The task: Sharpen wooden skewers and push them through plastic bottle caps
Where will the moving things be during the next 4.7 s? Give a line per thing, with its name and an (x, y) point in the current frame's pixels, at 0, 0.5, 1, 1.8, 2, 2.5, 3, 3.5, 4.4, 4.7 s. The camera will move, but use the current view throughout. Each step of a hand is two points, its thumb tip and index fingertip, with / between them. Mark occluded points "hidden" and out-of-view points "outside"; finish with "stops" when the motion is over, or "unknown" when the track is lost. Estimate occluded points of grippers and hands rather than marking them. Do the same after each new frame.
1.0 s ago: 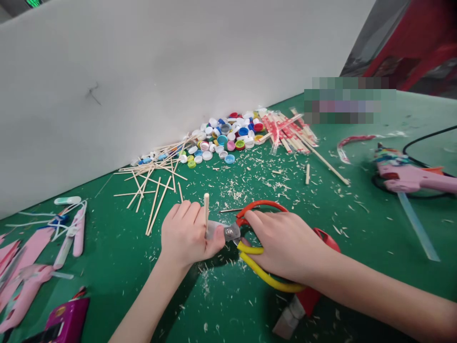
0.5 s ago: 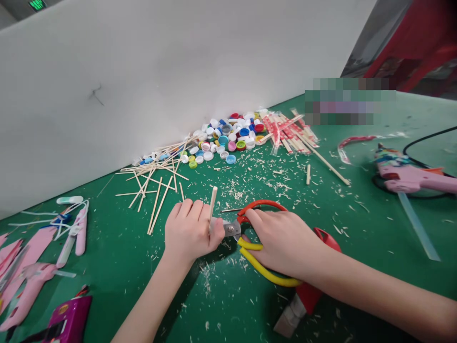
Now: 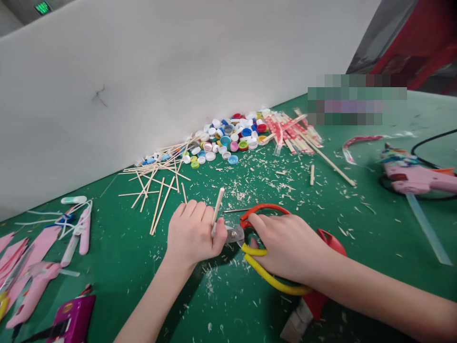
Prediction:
scissors with red and yellow handles: (247, 236) (247, 238) (245, 233) (251, 212) (250, 216) (250, 219) (252, 217) (245, 235) (250, 240) (247, 238)
long wooden stick: (217, 207) (216, 206) (216, 196) (252, 158) (251, 161) (250, 166) (249, 164) (227, 200) (221, 199) (220, 195)
white bottle cap: hidden hidden hidden (210, 205) (207, 209) (208, 213) (210, 215) hidden hidden hidden
left hand: (219, 218)/(209, 226) (217, 217)/(209, 225) (215, 214)/(209, 214) (215, 212)/(209, 197) (211, 211)/(213, 206) (205, 208)/(214, 220) (183, 203)/(193, 197) (221, 224)/(208, 219) (218, 219)/(212, 229) (217, 217)/(209, 227)
right hand: (253, 242)/(257, 235) (252, 242)/(257, 236) (250, 236)/(253, 227) (239, 226)/(252, 212) (238, 235)/(254, 219) (238, 240)/(251, 221) (241, 228)/(256, 219) (241, 245)/(254, 229) (270, 249)/(260, 238) (265, 243)/(257, 235)

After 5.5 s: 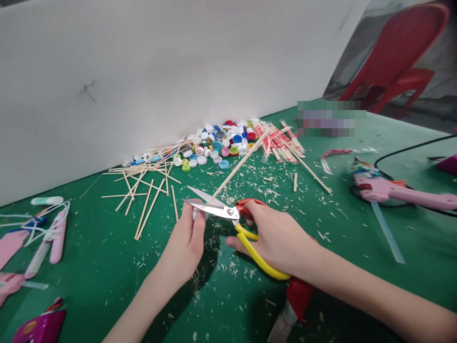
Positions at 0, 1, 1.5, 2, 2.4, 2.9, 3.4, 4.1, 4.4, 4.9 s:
scissors with red and yellow handles: (239, 220) (243, 222) (238, 239) (236, 245) (238, 243) (249, 209) (247, 216) (243, 214) (247, 211) (251, 200)
long wooden stick: (238, 167) (236, 172) (219, 205) (218, 208) (222, 207) (255, 162) (255, 160) (247, 173) (207, 159) (224, 167)
white bottle cap: (199, 213) (203, 220) hidden hidden hidden (210, 201) (203, 208) (202, 203) (185, 196) (184, 197)
left hand: (200, 210)/(206, 211) (161, 198)/(176, 191) (218, 229)/(200, 230) (211, 230)/(198, 239) (208, 226)/(201, 235) (205, 212)/(193, 189) (211, 209)/(205, 198) (208, 204)/(206, 201) (192, 196)/(193, 197) (193, 199)/(188, 195)
right hand: (226, 236)/(241, 214) (249, 230)/(250, 222) (253, 243)/(249, 238) (250, 246)/(247, 244) (252, 241)/(248, 240) (246, 211)/(254, 198) (234, 232)/(251, 214) (233, 232)/(247, 211) (237, 226)/(250, 210) (256, 203)/(260, 190)

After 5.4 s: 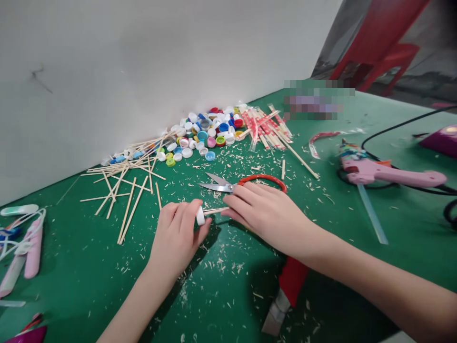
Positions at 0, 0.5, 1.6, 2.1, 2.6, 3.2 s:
long wooden stick: (228, 209) (251, 212) (230, 206) (239, 196) (244, 193) (259, 188)
white bottle cap: (200, 215) (197, 216) (204, 222) (211, 220) (213, 217) (274, 207)
left hand: (204, 218)/(200, 202) (207, 219)/(206, 214) (209, 220)/(209, 209) (211, 224)/(214, 207) (215, 221)/(210, 206) (272, 215)/(276, 199)
right hand: (226, 212)/(229, 205) (221, 216)/(235, 219) (223, 219)/(223, 217) (222, 222)/(224, 224) (225, 214)/(217, 220) (442, 182)/(425, 168)

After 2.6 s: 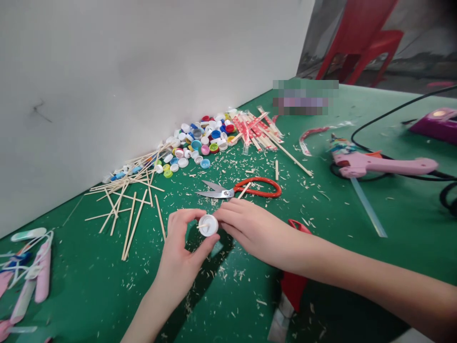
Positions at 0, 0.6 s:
long wooden stick: (236, 199) (249, 193)
white bottle cap: (208, 226) (266, 211)
left hand: (210, 230)/(204, 216) (264, 219)/(266, 203)
right hand: (220, 222)/(213, 229) (420, 173)/(404, 160)

